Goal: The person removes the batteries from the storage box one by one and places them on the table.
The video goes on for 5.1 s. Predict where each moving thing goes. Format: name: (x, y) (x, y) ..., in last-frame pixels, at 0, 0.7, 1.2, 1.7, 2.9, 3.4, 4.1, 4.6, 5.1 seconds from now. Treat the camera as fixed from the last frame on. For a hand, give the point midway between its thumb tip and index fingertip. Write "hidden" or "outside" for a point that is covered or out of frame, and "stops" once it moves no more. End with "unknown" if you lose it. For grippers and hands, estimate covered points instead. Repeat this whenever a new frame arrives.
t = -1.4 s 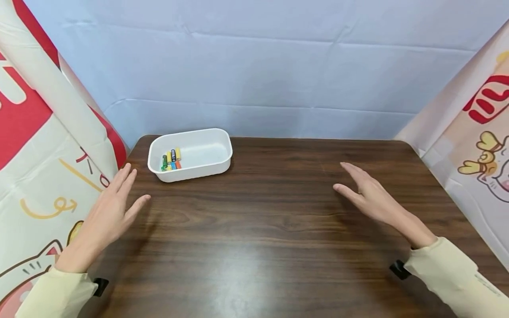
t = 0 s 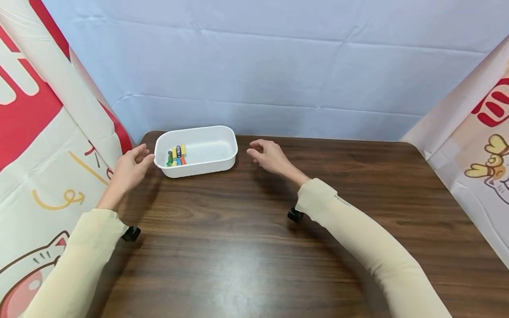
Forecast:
white plastic storage box: (196, 151) (196, 151) (196, 151) (197, 155) (204, 172) (208, 182) (214, 193) (219, 200) (222, 205)
left hand: (156, 149) (161, 152) (163, 154) (164, 156) (168, 174) (171, 183) (174, 194) (179, 202) (182, 206)
right hand: (254, 148) (242, 147) (240, 146) (242, 150) (252, 168) (257, 178) (265, 191) (271, 199) (276, 206)

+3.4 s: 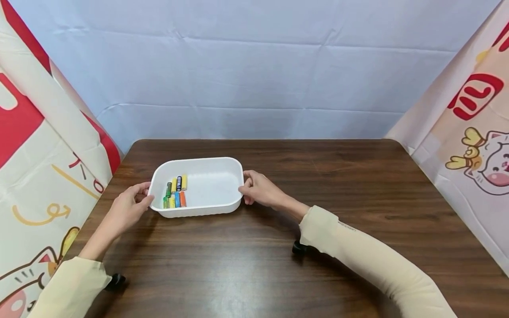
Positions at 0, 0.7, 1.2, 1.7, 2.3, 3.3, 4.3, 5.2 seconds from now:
white plastic storage box: (196, 187) (203, 198) (208, 204) (212, 209) stops
yellow battery: (185, 182) (185, 182) (185, 182) (185, 182) (185, 182) (185, 182) (185, 182) (195, 205)
left hand: (159, 190) (163, 201) (168, 208) (171, 213) (173, 211) stops
right hand: (246, 181) (253, 193) (260, 201) (264, 208) (268, 206) (227, 188) (206, 199) (204, 203)

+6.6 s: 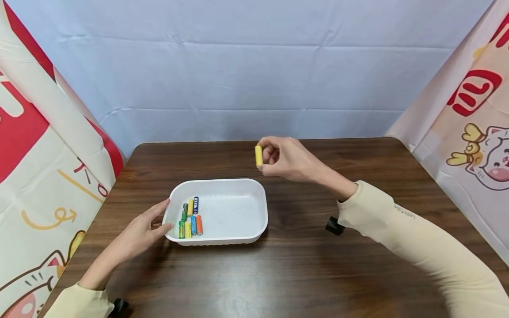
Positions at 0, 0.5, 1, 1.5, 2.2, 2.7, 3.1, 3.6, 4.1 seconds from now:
yellow battery: (258, 155) (279, 182) (281, 196) stops
right hand: (265, 162) (285, 185) (289, 197) (290, 198) (289, 197) (289, 197) (285, 187) (247, 188) (216, 210)

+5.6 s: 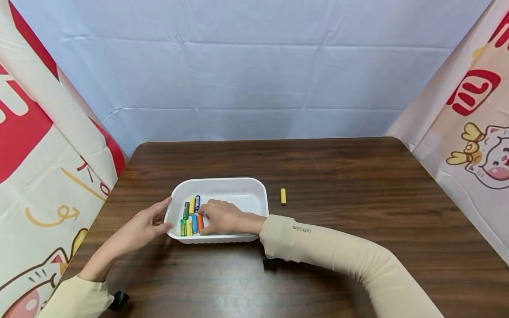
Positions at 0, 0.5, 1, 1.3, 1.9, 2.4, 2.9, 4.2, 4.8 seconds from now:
orange battery: (200, 223) (203, 222) (217, 203) (235, 187) (277, 161) (298, 174) (295, 187) (292, 196) (291, 196)
right hand: (206, 225) (210, 227) (226, 211) (244, 195) (283, 169) (304, 180) (301, 191) (297, 197) (298, 196)

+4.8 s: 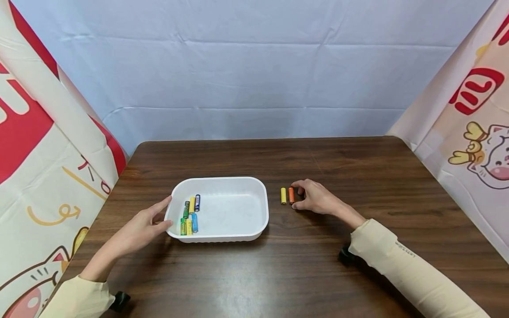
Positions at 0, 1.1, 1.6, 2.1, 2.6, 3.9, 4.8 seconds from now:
dark blue battery: (197, 202) (197, 202) (197, 202) (197, 202) (197, 202) (198, 199) (249, 158)
right hand: (298, 196) (288, 176) (248, 176) (213, 188) (204, 197) (205, 208) (255, 162)

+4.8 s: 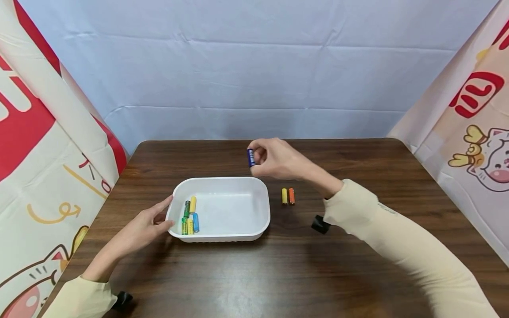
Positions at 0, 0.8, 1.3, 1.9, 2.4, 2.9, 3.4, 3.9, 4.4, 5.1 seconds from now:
dark blue battery: (251, 158) (303, 179) (303, 193) (300, 196) stops
right hand: (257, 163) (309, 182) (308, 194) (306, 196) (306, 195) (306, 195) (294, 182) (254, 185) (217, 206) (202, 220)

